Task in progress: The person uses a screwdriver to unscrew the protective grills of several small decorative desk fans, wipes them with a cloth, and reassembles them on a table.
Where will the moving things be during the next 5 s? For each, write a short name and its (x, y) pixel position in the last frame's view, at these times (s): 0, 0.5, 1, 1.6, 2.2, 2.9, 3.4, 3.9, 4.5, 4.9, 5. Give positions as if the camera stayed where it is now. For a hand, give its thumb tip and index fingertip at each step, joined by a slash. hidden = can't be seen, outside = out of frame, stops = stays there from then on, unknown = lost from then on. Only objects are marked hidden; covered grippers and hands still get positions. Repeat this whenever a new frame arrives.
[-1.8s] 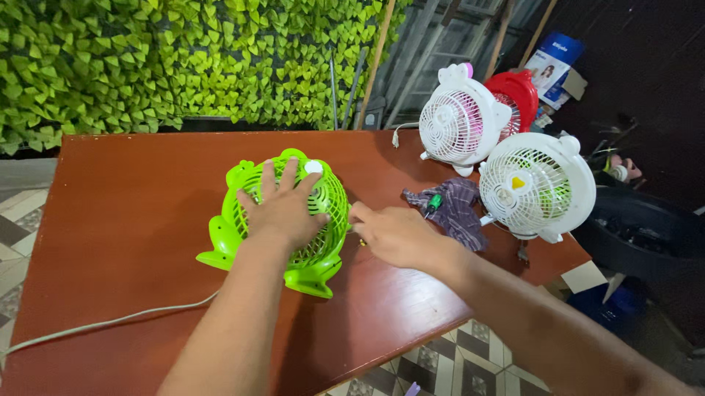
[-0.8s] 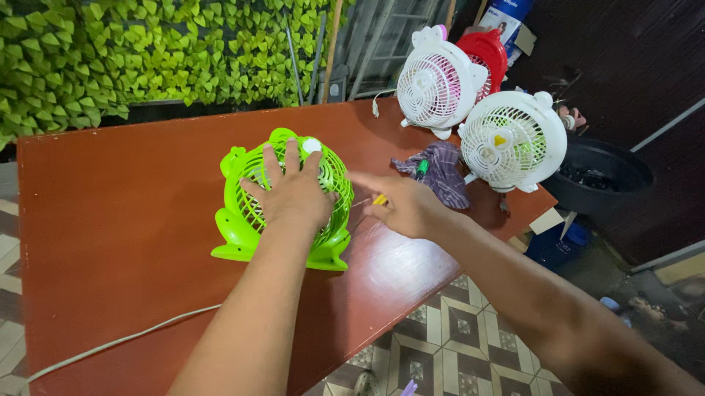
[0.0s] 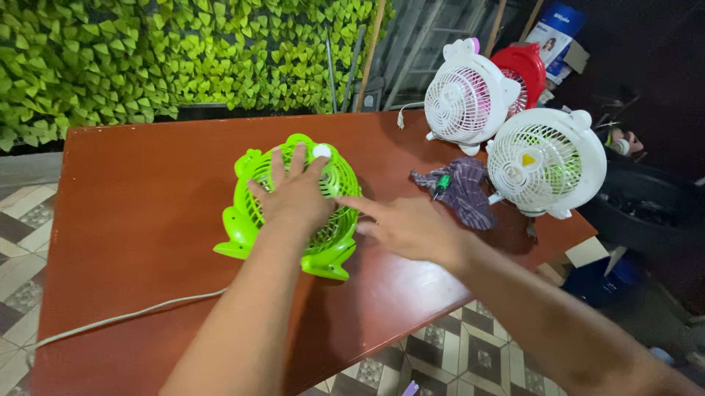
green frog-shaped desk fan: (293, 205) (307, 207) (301, 210) (296, 209) (305, 205) (307, 206) (301, 207) (303, 204) (293, 182) stops
yellow-handled screwdriver: (380, 215) (378, 215) (375, 215) (384, 225) (392, 236) (376, 241) (365, 244) (412, 207) (400, 187) (391, 184) (390, 192)
left hand: (339, 207)/(326, 156) (337, 208)/(324, 159) (334, 207)/(315, 159) (337, 209)/(319, 156) (350, 212)/(334, 158) (350, 213)/(334, 157) (342, 214)/(328, 158) (299, 183)/(238, 147) (220, 143)/(225, 138) (219, 126)/(229, 125) (223, 117)/(230, 124)
right hand: (368, 228)/(342, 197) (373, 222)/(346, 195) (371, 220)/(354, 204) (369, 219)/(353, 201) (381, 240)/(380, 232) (369, 254)/(356, 238) (359, 251)/(344, 225) (411, 180)/(405, 205) (380, 194)/(390, 194) (362, 207)/(381, 192) (361, 205)/(378, 191)

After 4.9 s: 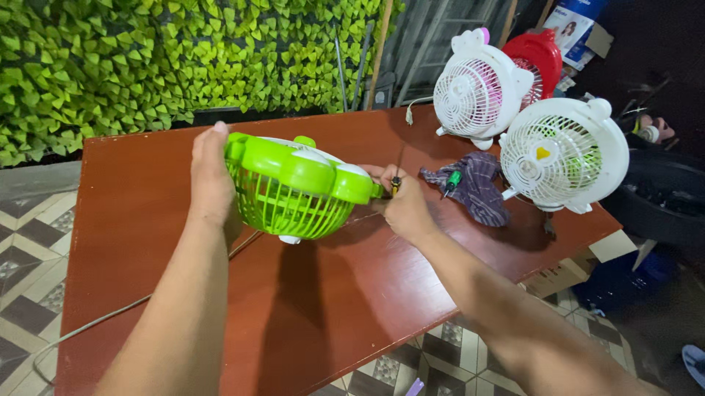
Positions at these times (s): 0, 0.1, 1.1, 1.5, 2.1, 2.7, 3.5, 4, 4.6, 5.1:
green frog-shaped desk fan: (297, 185) (300, 186) (322, 178) (320, 223) (310, 213) (313, 214) (310, 214) (316, 216) (310, 216) (306, 219)
yellow-handled screwdriver: (397, 180) (396, 188) (409, 194) (397, 231) (424, 226) (410, 223) (394, 231) (401, 225) (399, 232) (399, 234)
left hand: (219, 129)/(230, 128) (222, 120)/(231, 126) (321, 97)/(258, 89) (360, 189)/(335, 157) (369, 196)/(345, 158) (377, 197)/(352, 161) (376, 205)/(368, 182) (400, 238)/(385, 238) (397, 246)/(384, 240) (398, 248)/(392, 238)
right hand: (368, 205)/(387, 190) (367, 203)/(384, 189) (378, 211)/(397, 206) (381, 246)/(387, 250) (430, 233)/(427, 224) (416, 230)/(412, 222) (398, 214)/(395, 191) (402, 219)/(416, 215) (399, 226)/(403, 216) (403, 230)/(405, 221)

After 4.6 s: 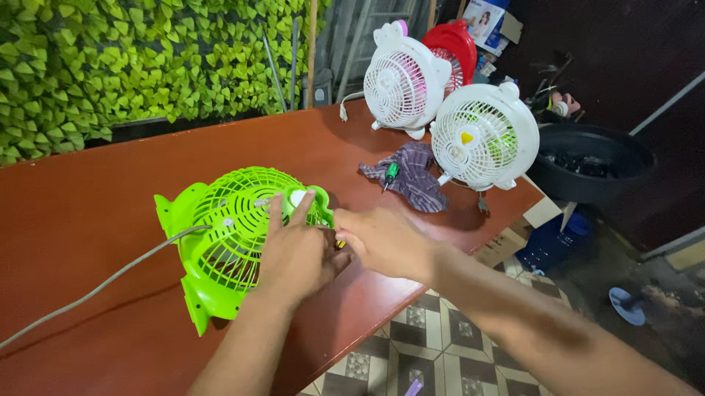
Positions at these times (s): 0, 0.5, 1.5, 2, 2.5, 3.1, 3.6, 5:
yellow-handled screwdriver: (340, 243) (341, 246) (334, 249) (329, 248) (333, 235) (318, 250) (319, 243) (316, 259)
left hand: (341, 257)/(328, 253) (342, 259)/(335, 249) (333, 262)/(329, 254) (326, 262)/(327, 256) (327, 258)/(322, 255) (325, 265)/(320, 252) (324, 264)/(321, 250) (293, 234)/(285, 182)
right hand: (339, 237)/(343, 226) (344, 241)/(344, 231) (343, 245)/(337, 238) (342, 250)/(332, 238) (329, 238)/(325, 216) (322, 253)/(315, 238) (322, 248)/(322, 226) (314, 264)/(295, 242)

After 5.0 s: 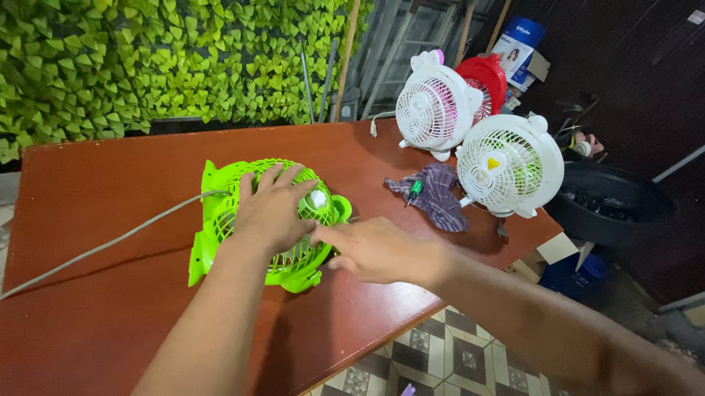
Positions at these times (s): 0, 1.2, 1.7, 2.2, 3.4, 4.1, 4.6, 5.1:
yellow-handled screwdriver: (334, 254) (322, 261) (326, 257) (366, 224) (366, 197) (362, 201) stops
right hand: (331, 259)/(316, 236) (327, 264)/(312, 244) (333, 255)/(315, 232) (360, 231)/(356, 220) (360, 204)/(360, 200) (359, 207)/(358, 203) stops

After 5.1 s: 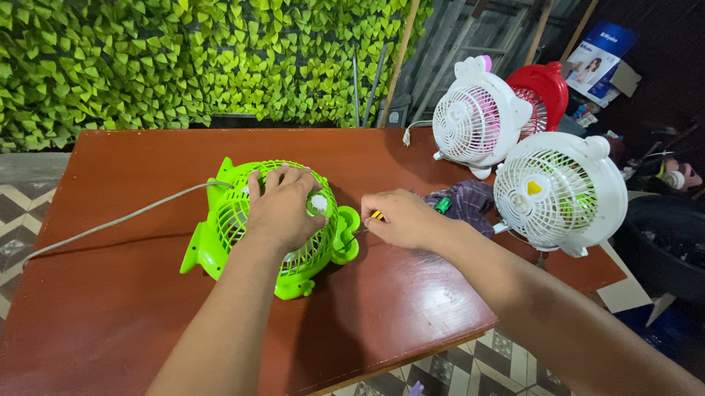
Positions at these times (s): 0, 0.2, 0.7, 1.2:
yellow-handled screwdriver: (373, 217) (370, 222) (352, 228) (365, 219)
left hand: (321, 225)/(316, 188) (322, 225)/(316, 188) (328, 224)/(323, 190) (352, 230)/(353, 231)
right hand: (369, 223)/(370, 218) (369, 230)/(366, 225) (355, 233)/(336, 218) (358, 223)/(348, 180)

